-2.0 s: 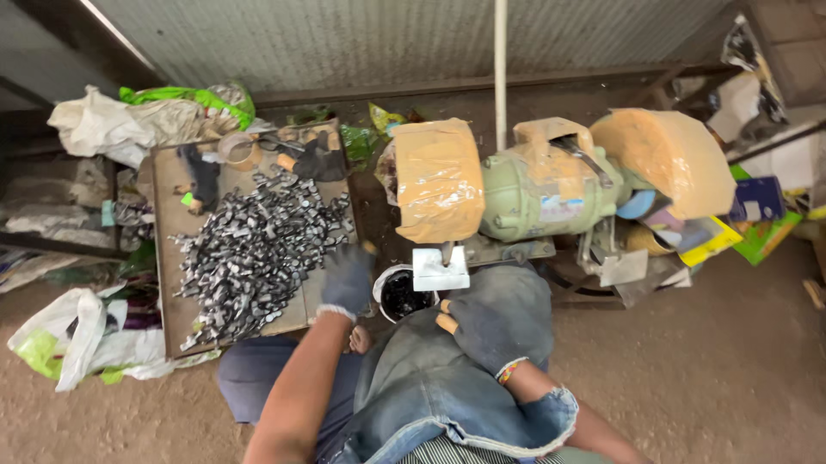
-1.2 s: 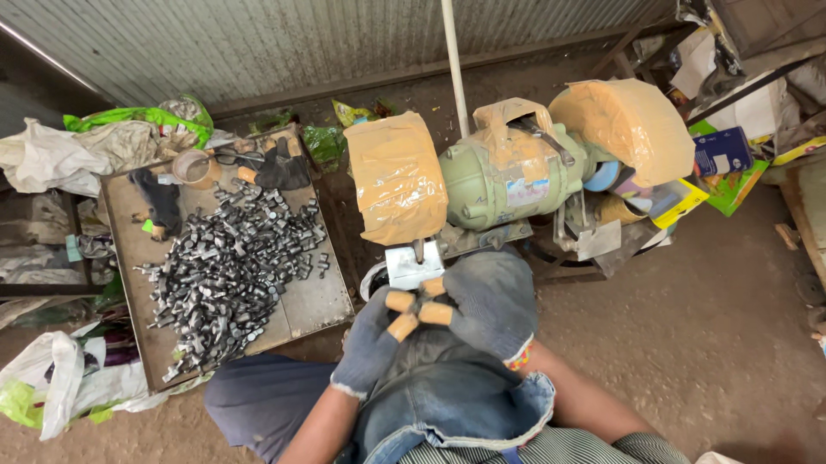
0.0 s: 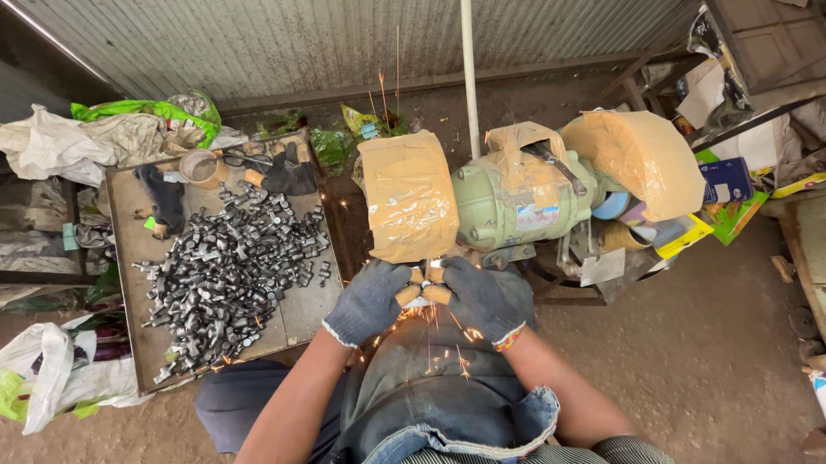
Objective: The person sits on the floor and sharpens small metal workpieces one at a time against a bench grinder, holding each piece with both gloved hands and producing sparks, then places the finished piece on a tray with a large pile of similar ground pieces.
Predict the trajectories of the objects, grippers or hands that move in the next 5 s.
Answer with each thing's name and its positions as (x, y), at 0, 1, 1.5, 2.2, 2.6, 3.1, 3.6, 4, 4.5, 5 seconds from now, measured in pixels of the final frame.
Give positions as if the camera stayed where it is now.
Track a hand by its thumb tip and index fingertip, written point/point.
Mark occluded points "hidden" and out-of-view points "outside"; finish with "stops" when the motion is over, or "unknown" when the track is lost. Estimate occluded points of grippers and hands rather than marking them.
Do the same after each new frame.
small metal workpiece: hidden hidden (335, 309) (342, 316) (345, 315) (416, 315) (426, 279) (423, 282) (412, 282) hidden
left hand: (414, 293)/(413, 281) (353, 300)/(351, 276) (331, 309)/(323, 288) (342, 308)/(326, 291) (356, 305)/(337, 293) (414, 328)/(410, 303) (420, 289)/(415, 269) (414, 290)/(412, 278) (404, 299)/(399, 285) (331, 280)/(325, 254)
right hand: (426, 294)/(425, 275) (415, 335)/(417, 317) (418, 343)/(419, 326) (415, 348)/(417, 329) (413, 356)/(417, 335) (423, 334)/(415, 308) (429, 297)/(431, 279) (426, 294)/(429, 276) (417, 293)/(431, 276) (423, 342)/(426, 330)

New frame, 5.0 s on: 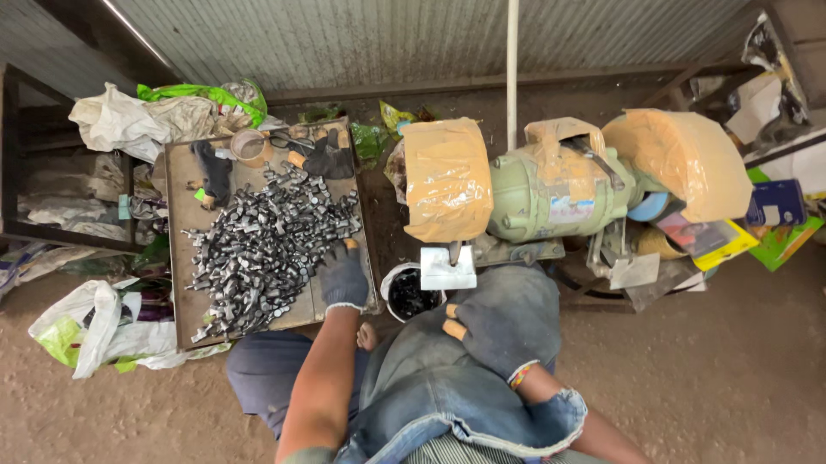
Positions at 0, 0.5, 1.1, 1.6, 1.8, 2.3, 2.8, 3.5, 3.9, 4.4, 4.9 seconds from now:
small metal workpiece: hidden (435, 312) (455, 264) (446, 264) (440, 264) hidden hidden hidden hidden hidden hidden
small metal workpiece: hidden hidden hidden hidden hidden hidden hidden (338, 286) (338, 286) (338, 286) (374, 279)
left hand: (362, 259)/(358, 233) (427, 315)/(430, 288) (447, 271)/(444, 253) (432, 271)/(436, 258) (431, 275)/(431, 261) (373, 272)/(353, 249) (350, 293)/(354, 269) (444, 273)/(441, 254) (442, 276)/(442, 263) (427, 276)/(429, 261) (360, 326)/(366, 296)
right hand: (446, 326)/(449, 316) (443, 324)/(432, 300) (455, 277)/(462, 262) (448, 277)/(458, 262) (442, 272)/(458, 261) (439, 323)/(440, 305) (438, 332)/(447, 318) (455, 280)/(466, 266) (452, 278)/(459, 260) (442, 273)/(462, 260) (441, 321)/(445, 308)

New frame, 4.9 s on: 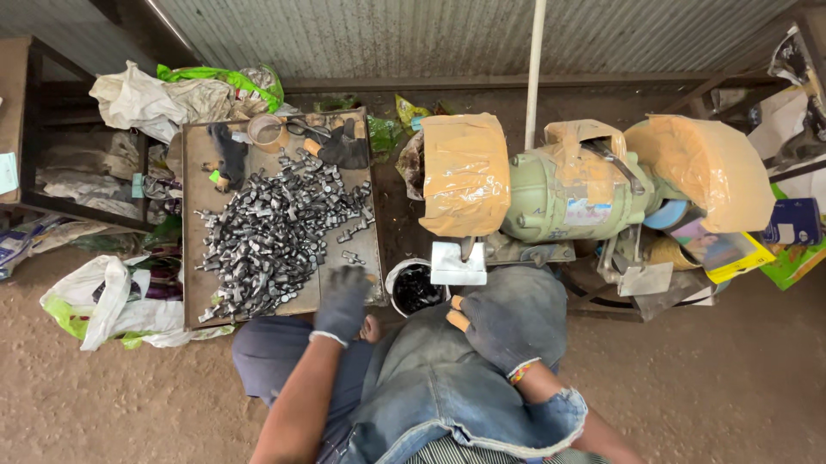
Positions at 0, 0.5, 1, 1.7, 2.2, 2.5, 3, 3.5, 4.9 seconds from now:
small metal workpiece: (384, 270) (423, 264) (465, 258) (453, 260) hidden hidden hidden hidden hidden
small metal workpiece: (352, 258) (352, 258) (352, 258) (352, 258) (352, 258) (365, 270) (467, 265) (464, 263) hidden
left hand: (366, 317)/(374, 287) (442, 319)/(449, 287) (456, 267)/(457, 248) (440, 270)/(440, 256) (390, 285)/(400, 260) (371, 269)/(370, 251) (456, 272)/(447, 244) (453, 273)/(454, 260) (378, 267)/(374, 242)
right hand: (448, 317)/(453, 304) (442, 337)/(439, 308) (465, 275)/(470, 259) (454, 269)/(470, 257) (451, 317)/(452, 302) (447, 329)/(451, 308) (471, 281)/(477, 264) (464, 275)/(471, 259) (461, 318)/(469, 304)

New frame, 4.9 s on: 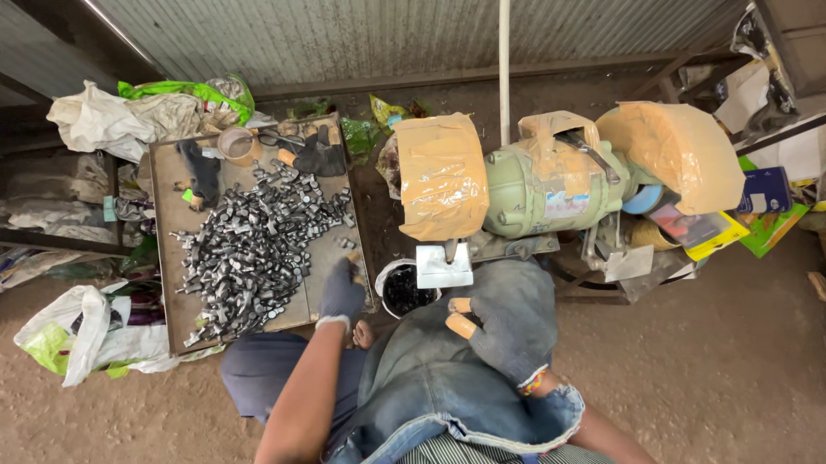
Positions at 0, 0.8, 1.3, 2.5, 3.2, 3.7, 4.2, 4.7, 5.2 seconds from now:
small metal workpiece: hidden hidden hidden hidden (350, 294) (430, 301) (451, 262) (448, 265) (441, 263)
left hand: (364, 274)/(358, 250) (441, 269)/(438, 251) (430, 268)/(432, 256) (336, 263)/(333, 251) (358, 292)/(348, 274) (419, 302)/(418, 284) (444, 268)/(441, 249) (437, 275)/(436, 263) (425, 272)/(426, 258)
right hand: (450, 321)/(457, 306) (450, 275)/(458, 261) (442, 271)/(454, 255) (442, 330)/(448, 312) (424, 339)/(428, 316) (432, 318)/(439, 289) (452, 276)/(460, 260) (449, 277)/(454, 260) (440, 273)/(453, 258)

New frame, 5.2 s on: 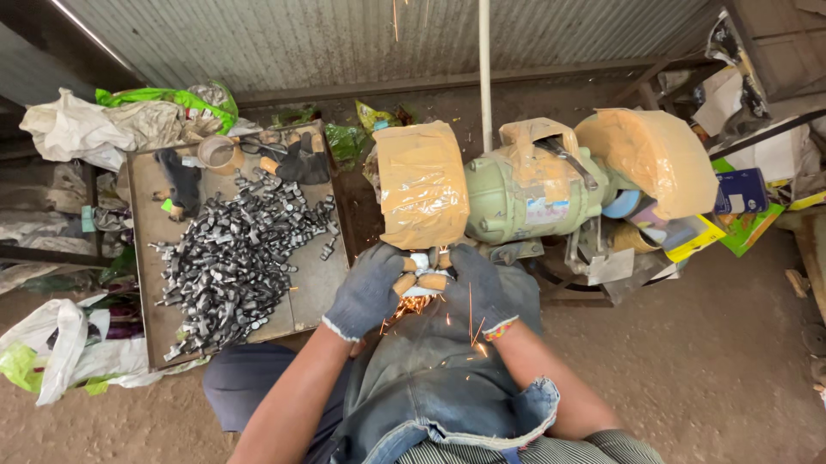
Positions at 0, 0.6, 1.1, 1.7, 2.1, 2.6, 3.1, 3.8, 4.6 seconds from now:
small metal workpiece: (425, 271) (443, 347) hidden hidden hidden hidden hidden hidden hidden
left hand: (409, 280)/(410, 266) (412, 371)/(421, 342) (410, 441)/(419, 400) outside (280, 292)/(235, 273) (279, 268)/(229, 256) (345, 280)/(324, 262) (322, 239)/(285, 217) (317, 250)/(294, 239)
right hand: (424, 280)/(437, 265) (439, 359)/(438, 326) (438, 337)/(445, 315) (453, 338)/(457, 314) (511, 278)/(520, 259) (578, 185)/(567, 192) (577, 185)/(566, 193) (571, 181)/(562, 186) (574, 188)/(566, 191)

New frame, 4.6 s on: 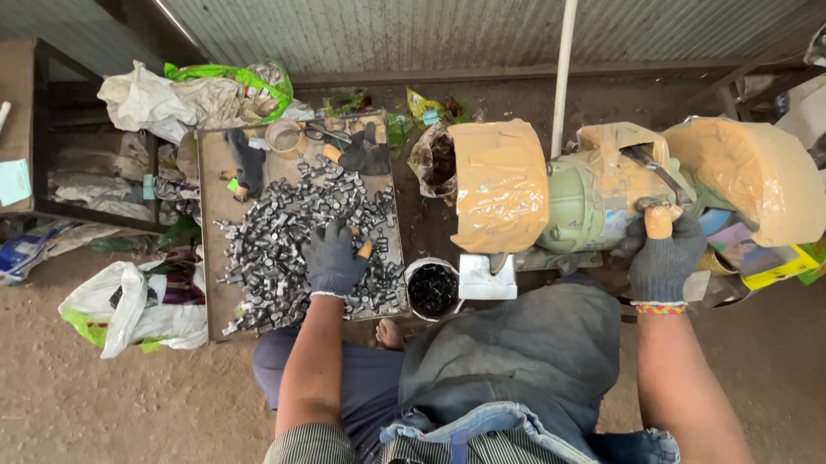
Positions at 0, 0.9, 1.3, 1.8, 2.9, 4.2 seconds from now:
left hand: (372, 241)/(350, 227) (388, 297)/(374, 279) (465, 365)/(459, 349) (468, 388)/(453, 361) (390, 282)/(374, 262) (483, 288)/(476, 261)
right hand: (658, 202)/(646, 204) (563, 296)/(573, 284) (495, 343)/(498, 324) (459, 374)/(457, 355) (488, 324)/(491, 309) (498, 298)/(503, 278)

